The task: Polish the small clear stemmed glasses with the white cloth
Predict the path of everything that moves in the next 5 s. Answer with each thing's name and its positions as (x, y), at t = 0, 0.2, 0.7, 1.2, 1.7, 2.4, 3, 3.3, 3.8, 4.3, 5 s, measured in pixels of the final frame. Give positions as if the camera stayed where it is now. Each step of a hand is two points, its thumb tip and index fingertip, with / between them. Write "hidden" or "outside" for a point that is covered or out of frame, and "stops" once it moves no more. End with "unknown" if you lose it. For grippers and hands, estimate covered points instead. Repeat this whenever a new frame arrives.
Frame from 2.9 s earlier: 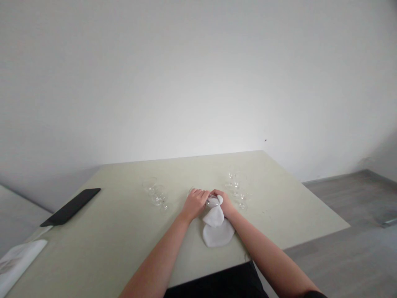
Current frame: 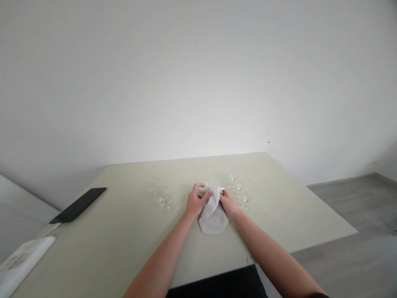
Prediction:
white cloth: (213, 214) (214, 212) (216, 214) (217, 215) (217, 218) (218, 220) (212, 210) (211, 210) (212, 212) (214, 215) (223, 234)
small clear stemmed glass: (204, 192) (201, 189) (206, 187) (206, 189) (207, 190) (209, 189) (196, 184) (199, 183) (197, 183) (200, 183) (208, 186)
left hand: (210, 193)/(205, 188) (209, 192)/(200, 184) (209, 190)/(206, 182) (209, 190)/(207, 185) (210, 192)/(207, 184) (210, 191)/(209, 184) (192, 181)/(192, 177) (200, 184)/(193, 176) (198, 184)/(191, 176) (202, 186)/(195, 176) (209, 196)/(209, 197)
right hand: (213, 193)/(214, 190) (211, 195)/(211, 190) (209, 199)/(211, 193) (209, 200)/(210, 189) (208, 202)/(211, 184) (208, 202)/(206, 192) (213, 193)/(212, 189) (211, 197)/(212, 192) (211, 198)/(213, 188) (211, 195)/(214, 188) (208, 225)/(205, 217)

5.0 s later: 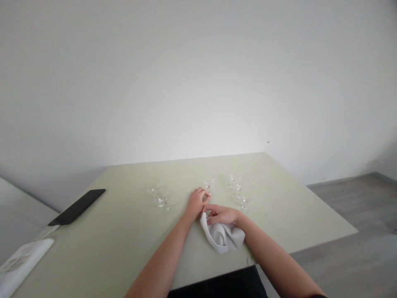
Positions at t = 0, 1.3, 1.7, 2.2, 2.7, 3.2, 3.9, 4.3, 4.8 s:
white cloth: (223, 235) (226, 242) (226, 241) (226, 240) (226, 240) (221, 235) (217, 211) stops
small clear stemmed glass: (208, 187) (223, 181) stops
small clear stemmed glass: (163, 202) (163, 202) (163, 202) (163, 202) (163, 202) (164, 197) (176, 191) (177, 192) (173, 189)
left hand: (209, 197)/(209, 197) (221, 210)/(222, 195) (221, 209)/(222, 195) (215, 200)/(217, 190) (193, 188)/(188, 178) (188, 187)/(184, 180) (196, 188)/(194, 183) (196, 188)/(194, 182) (185, 182)/(164, 175)
right hand: (208, 226)/(204, 218) (212, 243)/(207, 234) (211, 241)/(207, 233) (212, 239)/(207, 232) (212, 238)/(206, 233) (207, 225)/(199, 217) (215, 194)/(217, 184) (213, 194)/(214, 187) (213, 198)/(215, 192)

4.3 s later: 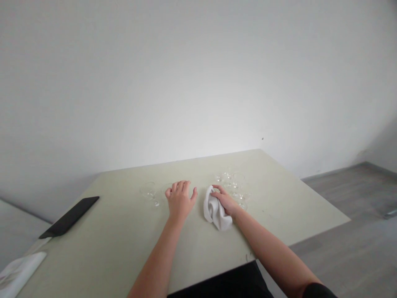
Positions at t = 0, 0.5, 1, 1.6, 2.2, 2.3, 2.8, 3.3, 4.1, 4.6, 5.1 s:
white cloth: (215, 211) (214, 213) (211, 212) (210, 208) (211, 205) (211, 206) (214, 201) (214, 208) (214, 220) (212, 222) (208, 219)
small clear stemmed glass: (173, 195) (169, 192) (184, 187) (196, 198) (197, 197) (195, 196) (199, 203) (203, 198) stops
left hand: (193, 189)/(191, 183) (182, 183)/(160, 178) (192, 185)/(185, 184) (203, 199)/(203, 192) (202, 199)/(203, 196) (199, 197)/(202, 192) (201, 203)/(207, 200) (208, 205)/(206, 196) (201, 197)/(203, 195) stops
right hand: (211, 193)/(211, 187) (210, 197)/(212, 191) (209, 196)/(211, 195) (208, 197)/(204, 188) (209, 195)/(206, 186) (209, 196)/(205, 187) (209, 196)/(205, 197) unknown

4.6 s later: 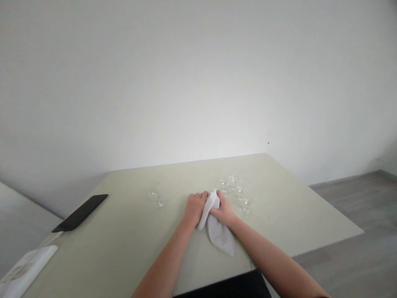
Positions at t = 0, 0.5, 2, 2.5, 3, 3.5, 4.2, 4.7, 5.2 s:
white cloth: (216, 225) (212, 223) (214, 221) (213, 214) (211, 215) (218, 214) (220, 217) (221, 218) (222, 214)
left hand: (205, 200)/(206, 198) (206, 200)/(207, 197) (206, 200)/(206, 196) (205, 200)/(206, 197) (205, 200)/(203, 197) (205, 202)/(207, 200) (207, 203)/(209, 202) (206, 204)/(209, 203) (206, 195)/(200, 189)
right hand: (209, 206)/(210, 199) (209, 207)/(209, 198) (212, 207)/(209, 198) (212, 208)/(208, 200) (213, 211)/(204, 200) (211, 205)/(211, 203) (213, 208)/(216, 211) (213, 209)/(216, 212) (217, 203)/(216, 199)

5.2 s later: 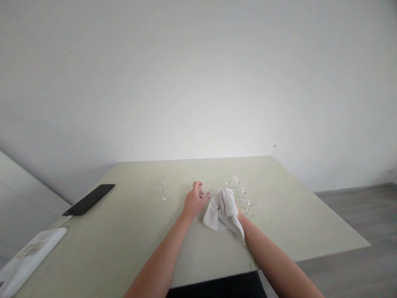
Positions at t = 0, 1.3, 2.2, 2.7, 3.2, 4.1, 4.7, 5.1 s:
white cloth: (223, 213) (219, 220) stops
left hand: (208, 193)/(203, 186) (213, 194)/(206, 186) (215, 196)/(208, 186) (214, 194)/(208, 185) (212, 192)/(208, 186) (211, 192)/(208, 185) (212, 193)/(208, 185) (214, 196)/(209, 185)
right hand: (219, 201)/(218, 198) (214, 203)/(210, 201) (214, 204)/(210, 202) (214, 204)/(210, 204) stops

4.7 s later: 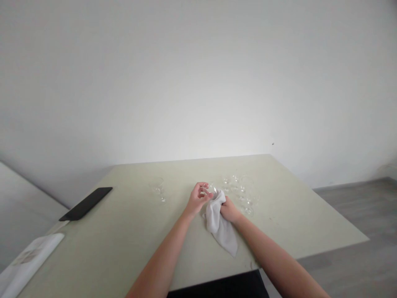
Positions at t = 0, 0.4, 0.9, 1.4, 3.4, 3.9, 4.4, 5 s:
white cloth: (219, 222) (218, 222) (219, 225) (219, 226) hidden (223, 242) (217, 229) (209, 211)
small clear stemmed glass: (210, 192) (210, 193) (209, 194) (210, 195) (224, 195) (228, 192) (228, 192) hidden
left hand: (211, 193)/(207, 185) (213, 196)/(208, 185) (212, 196)/(210, 185) (218, 200)/(212, 188) (222, 210)/(223, 206) (223, 212)/(229, 204) (202, 190)/(203, 183) (174, 186)/(165, 186)

